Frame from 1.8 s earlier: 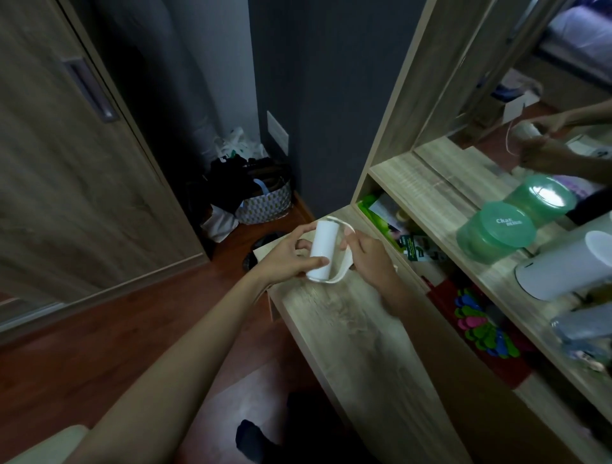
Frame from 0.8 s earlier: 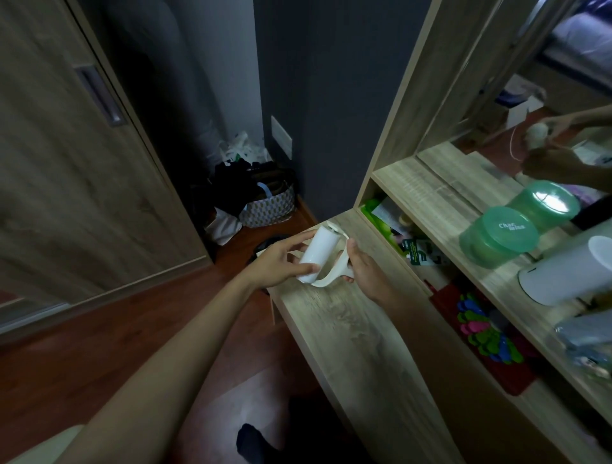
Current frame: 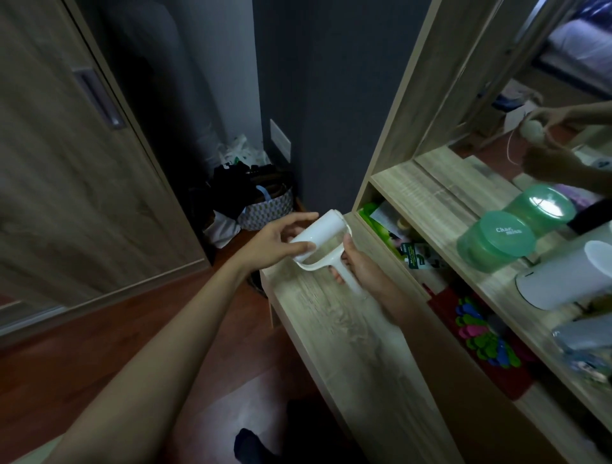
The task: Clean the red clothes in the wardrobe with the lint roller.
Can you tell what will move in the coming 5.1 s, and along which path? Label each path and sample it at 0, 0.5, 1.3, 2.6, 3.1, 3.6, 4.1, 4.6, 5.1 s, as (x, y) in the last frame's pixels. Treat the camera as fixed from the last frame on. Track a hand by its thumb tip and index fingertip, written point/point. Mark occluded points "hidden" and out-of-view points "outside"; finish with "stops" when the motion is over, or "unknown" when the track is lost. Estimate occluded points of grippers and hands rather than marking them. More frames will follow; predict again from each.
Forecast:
white lint roller: (325, 245) (327, 239) (324, 243) (123, 120) (120, 84) (119, 80) (66, 84) outside outside
wooden sliding wardrobe door: (76, 174) (76, 174) (76, 174) (76, 174) outside outside outside outside outside
left hand: (314, 246)/(319, 215) (315, 234)/(318, 216) (318, 220)/(316, 206) (70, 115)/(37, 85) (98, 98)/(39, 47) (92, 99)/(34, 47) (28, 106)/outside outside outside
right hand: (344, 233)/(326, 270) (337, 246)/(311, 263) (333, 252)/(304, 270) (126, 128)/(106, 142) (122, 93)/(104, 105) (122, 88)/(103, 99) (69, 93)/(50, 106) outside outside

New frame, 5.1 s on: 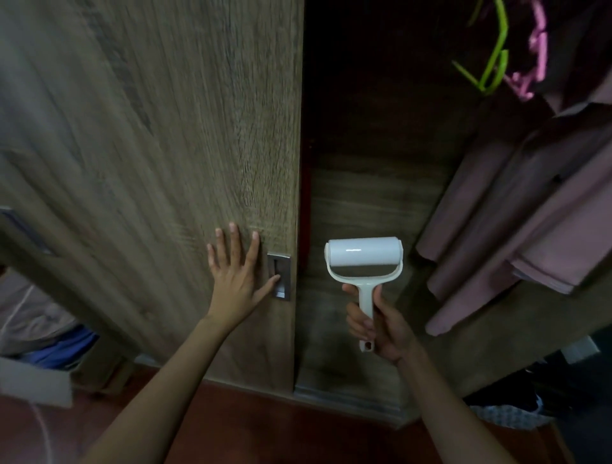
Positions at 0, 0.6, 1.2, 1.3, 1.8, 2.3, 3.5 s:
white lint roller: (364, 271) (330, 261) (333, 256) (336, 254) (361, 236) (343, 216) (132, 79)
wooden sliding wardrobe door: (167, 187) (106, 185) (93, 185) (92, 184) (85, 187) stops
red polo shirt with yellow trim: (305, 206) (305, 206) (305, 206) (305, 206) (305, 206) (272, 145) (227, 148)
left hand: (278, 275)/(252, 228) (227, 263)/(192, 222) (216, 260)/(180, 220) (216, 261)/(182, 222) (276, 218)/(270, 183) (235, 214)/(222, 171) outside
right hand: (362, 286)/(331, 290) (329, 275)/(298, 283) (329, 271)/(296, 278) (332, 270)/(300, 276) (351, 251)/(319, 254) (340, 235)/(307, 241) (145, 121)/(85, 138)

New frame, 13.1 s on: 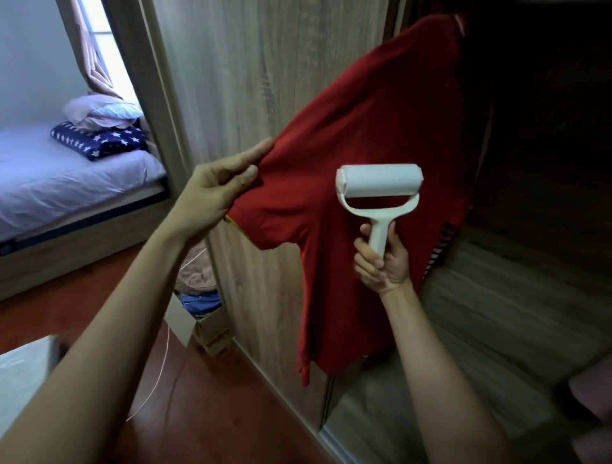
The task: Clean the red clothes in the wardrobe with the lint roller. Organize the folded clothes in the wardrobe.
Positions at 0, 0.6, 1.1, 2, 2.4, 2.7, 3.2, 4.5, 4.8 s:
white lint roller: (380, 203) (501, 302) outside hidden hidden hidden hidden hidden hidden
red polo shirt with yellow trim: (368, 196) (420, 208) (479, 49) stops
left hand: (262, 174)/(271, 148) (377, 301)/(384, 255) (468, 395)/(491, 387) unknown
right hand: (370, 221)/(338, 224) (483, 314)/(445, 306) outside unknown

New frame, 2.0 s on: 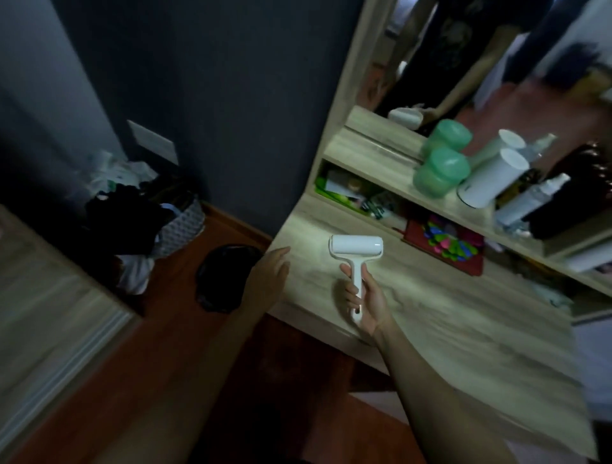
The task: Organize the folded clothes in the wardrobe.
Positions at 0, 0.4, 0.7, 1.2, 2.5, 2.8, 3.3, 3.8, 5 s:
white lint roller: (356, 256) (374, 265) (376, 261) (376, 258) hidden hidden hidden hidden hidden
left hand: (294, 260)/(294, 249) (306, 271)/(298, 258) stops
right hand: (358, 266)/(339, 271) (377, 269)/(358, 271) (375, 279)/(385, 270) (375, 283)/(386, 267) unknown

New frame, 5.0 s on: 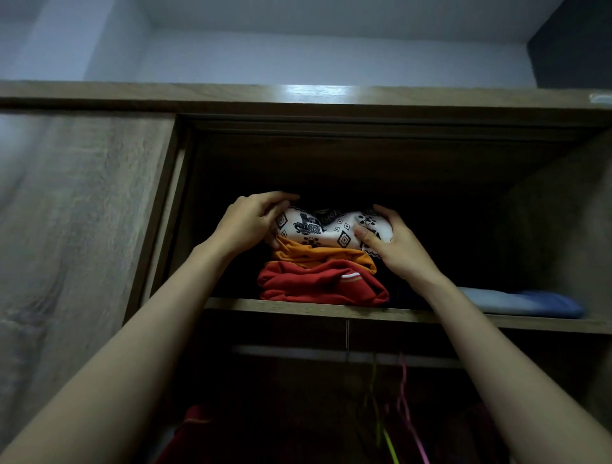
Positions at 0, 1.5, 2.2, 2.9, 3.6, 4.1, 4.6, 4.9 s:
folded black-and-white patterned clothes: (330, 228) (331, 235) (335, 224) (464, 246) (471, 267) (487, 269) stops
left hand: (288, 203)/(301, 196) (313, 217)/(302, 231) (316, 222)/(307, 195) (439, 245)/(441, 215) (458, 274)/(443, 234) (354, 238)/(357, 206) (283, 260)/(280, 233) (295, 251)/(295, 234)
right hand: (356, 224)/(375, 203) (355, 218)/(362, 218) (356, 220)/(366, 204) (499, 240)/(502, 217) (531, 264)/(516, 238) (457, 243)/(443, 217) (357, 246)/(365, 245) (345, 242)/(350, 240)

